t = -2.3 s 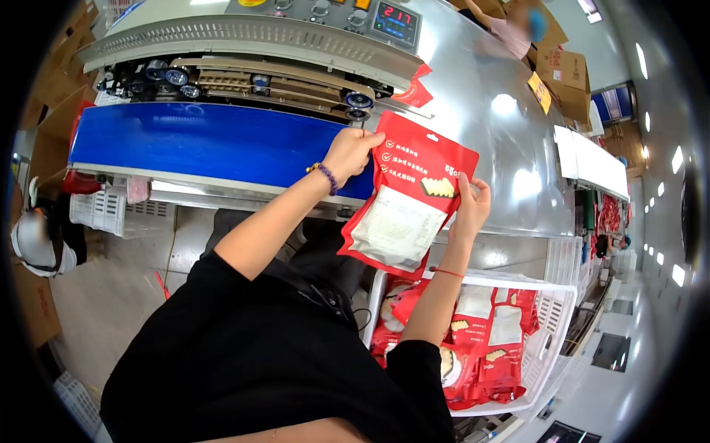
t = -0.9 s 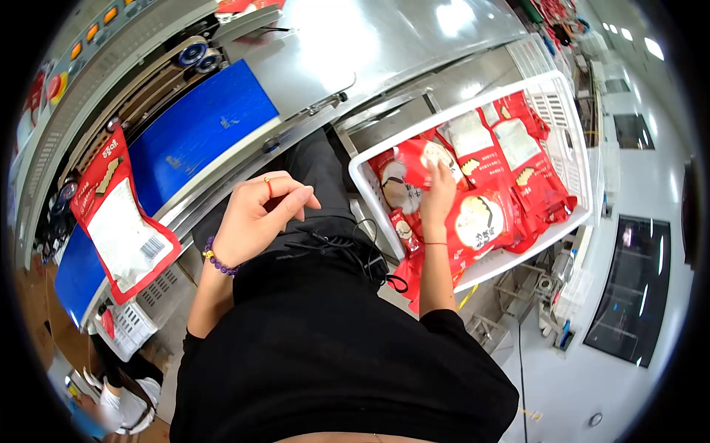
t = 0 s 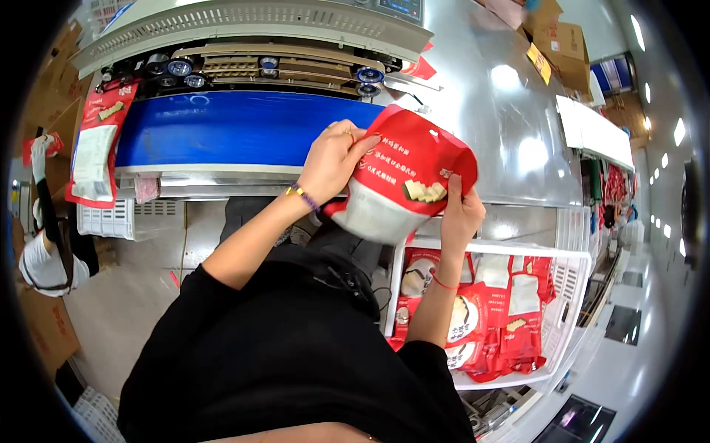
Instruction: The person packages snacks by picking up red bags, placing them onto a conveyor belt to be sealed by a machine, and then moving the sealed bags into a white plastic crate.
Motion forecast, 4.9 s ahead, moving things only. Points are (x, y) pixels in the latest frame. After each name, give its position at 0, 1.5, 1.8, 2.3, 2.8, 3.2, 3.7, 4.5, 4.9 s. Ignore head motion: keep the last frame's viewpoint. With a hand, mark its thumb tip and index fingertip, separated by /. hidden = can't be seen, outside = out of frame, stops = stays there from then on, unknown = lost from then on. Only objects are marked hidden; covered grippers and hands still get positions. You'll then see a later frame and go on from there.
red snack bag: (402, 179) (284, 163) (284, 163) (284, 163) (284, 163) (284, 163) hidden hidden hidden
red snack bag: (463, 316) (464, 314) (446, 297) (388, 283) (387, 270) (352, 255) (367, 232) (453, 171) (434, 147)
left hand: (374, 137)/(363, 140) (398, 217)/(384, 231) (386, 265)/(418, 233) (356, 267)/(376, 239) (349, 257)/(365, 232) (336, 253)/(349, 221) (330, 252)/(343, 199) (394, 121)/(386, 126) (386, 95)/(385, 104)
right hand: (456, 172)/(450, 175) (442, 328)/(457, 320) (460, 303)/(463, 295) (411, 298)/(419, 294) (450, 300)/(443, 279) (357, 264)/(352, 252) (414, 272)/(482, 205) (465, 161)/(459, 162) (467, 130)/(466, 128)

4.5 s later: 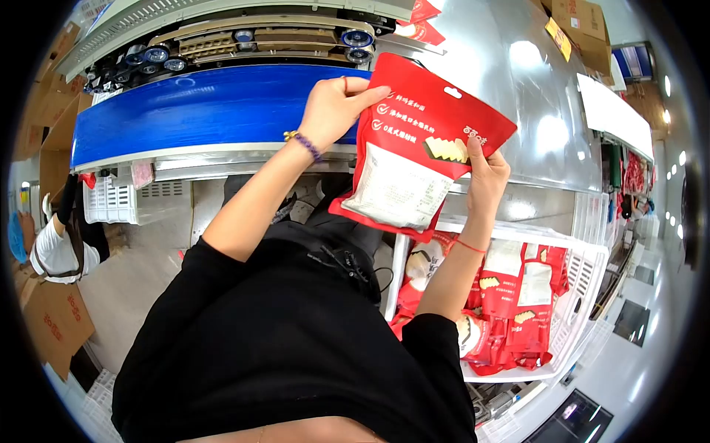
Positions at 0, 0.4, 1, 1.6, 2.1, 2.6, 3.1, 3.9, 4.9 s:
red snack bag: (417, 153) (398, 112) (247, 80) (344, 251) (344, 251) (344, 251) (344, 251) hidden hidden
red snack bag: (422, 264) (422, 264) (422, 264) (422, 264) (440, 273) (415, 359) (386, 189) (461, 130) (318, 118)
left hand: (385, 89)/(378, 94) (379, 60)/(378, 70) (290, 220)/(304, 205) (435, 419)/(440, 424) (365, 235)/(378, 246) (388, 296)/(442, 260) (361, 184)/(362, 147) (393, 73)/(388, 78) (233, 67)/(242, 72)
right hand: (473, 135)/(466, 136) (476, 99)/(476, 97) (389, 69)/(399, 69) (475, 283)/(480, 282) (440, 285)/(464, 279) (409, 308)/(413, 283) (404, 211)/(418, 193) (498, 129)/(485, 133) (399, 70)/(411, 76)

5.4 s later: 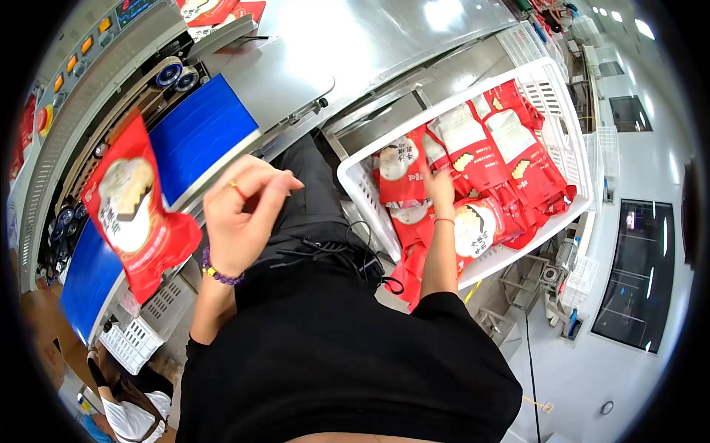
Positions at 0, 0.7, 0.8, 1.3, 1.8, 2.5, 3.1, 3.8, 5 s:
red snack bag: (402, 166) (360, 254) (325, 249) (230, 168) (235, 120) (194, 129) (132, 182) stops
red snack bag: hidden hidden hidden hidden hidden hidden hidden (296, 132) (189, 133)
left hand: (284, 175)/(290, 180) (294, 264)/(304, 223) (292, 257)/(295, 215) (228, 192)/(212, 160) (205, 102)/(211, 105) (157, 104)/(164, 109) (174, 170)/(190, 170) (336, 213)/(324, 137) (230, 117)/(220, 120)
right hand: (427, 164)/(438, 169) (290, 237)/(311, 233) (268, 165)/(266, 194) (274, 164)/(273, 141) (304, 71)/(305, 80) (247, 39)/(265, 32) (438, 143)/(428, 143) (371, 103)/(354, 107) (318, 106)/(327, 87)

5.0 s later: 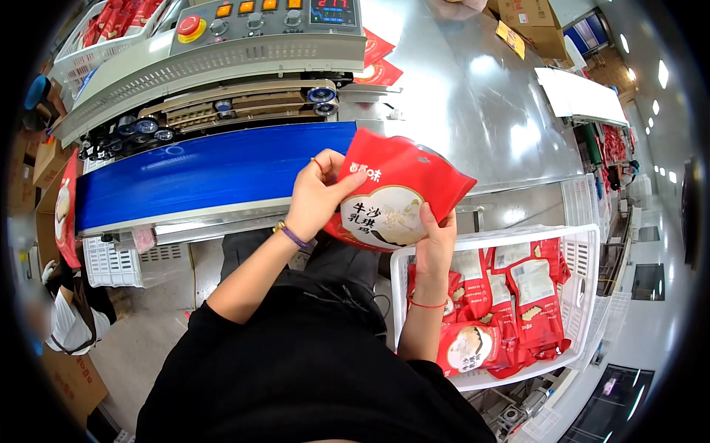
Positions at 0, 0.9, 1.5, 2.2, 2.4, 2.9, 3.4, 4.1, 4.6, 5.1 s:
red snack bag: (394, 197) (320, 159) (118, 229) (118, 229) (118, 229) (118, 229) (118, 229) hidden hidden hidden
red snack bag: (469, 347) (469, 347) (469, 347) (472, 343) (430, 308) (355, 212) (333, 183) (382, 186) (377, 164) (316, 175)
left hand: (362, 173)/(352, 168) (302, 106)/(304, 115) (251, 177)/(258, 181) (340, 231)/(341, 232) (360, 287)/(386, 235) (336, 216)/(327, 187) (309, 173)/(298, 156) (355, 146)/(351, 152) (330, 111)/(329, 121) (256, 125)/(255, 140)
right hand: (424, 203)/(435, 191) (405, 115)/(421, 121) (400, 170)/(401, 168) (456, 354)/(460, 355) (438, 339)/(440, 345) (394, 234)/(393, 220) (423, 226)/(425, 217) (440, 176)/(439, 174) (427, 116)/(441, 122) (390, 127)/(393, 119)

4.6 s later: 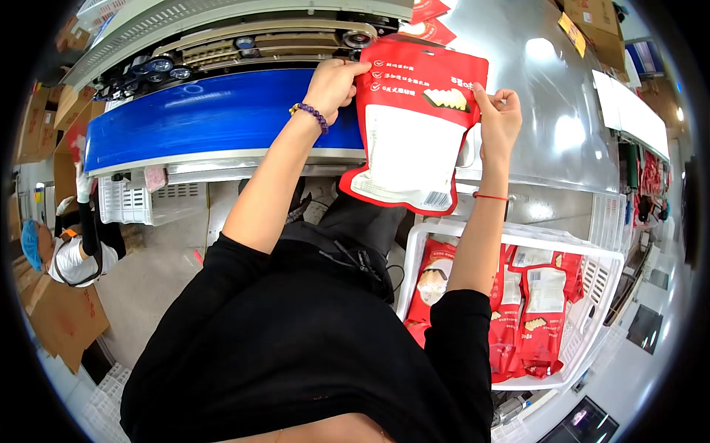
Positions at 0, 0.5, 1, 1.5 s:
red snack bag: (414, 127) (343, 129) (281, 144) (281, 144)
left hand: (367, 59)/(364, 70) (279, 66)/(278, 82) (245, 178)/(267, 188) (235, 179)/(254, 189)
right hand: (478, 85)/(494, 96) (435, 89)/(440, 81) (432, 234)/(430, 239) (430, 228)/(434, 219)

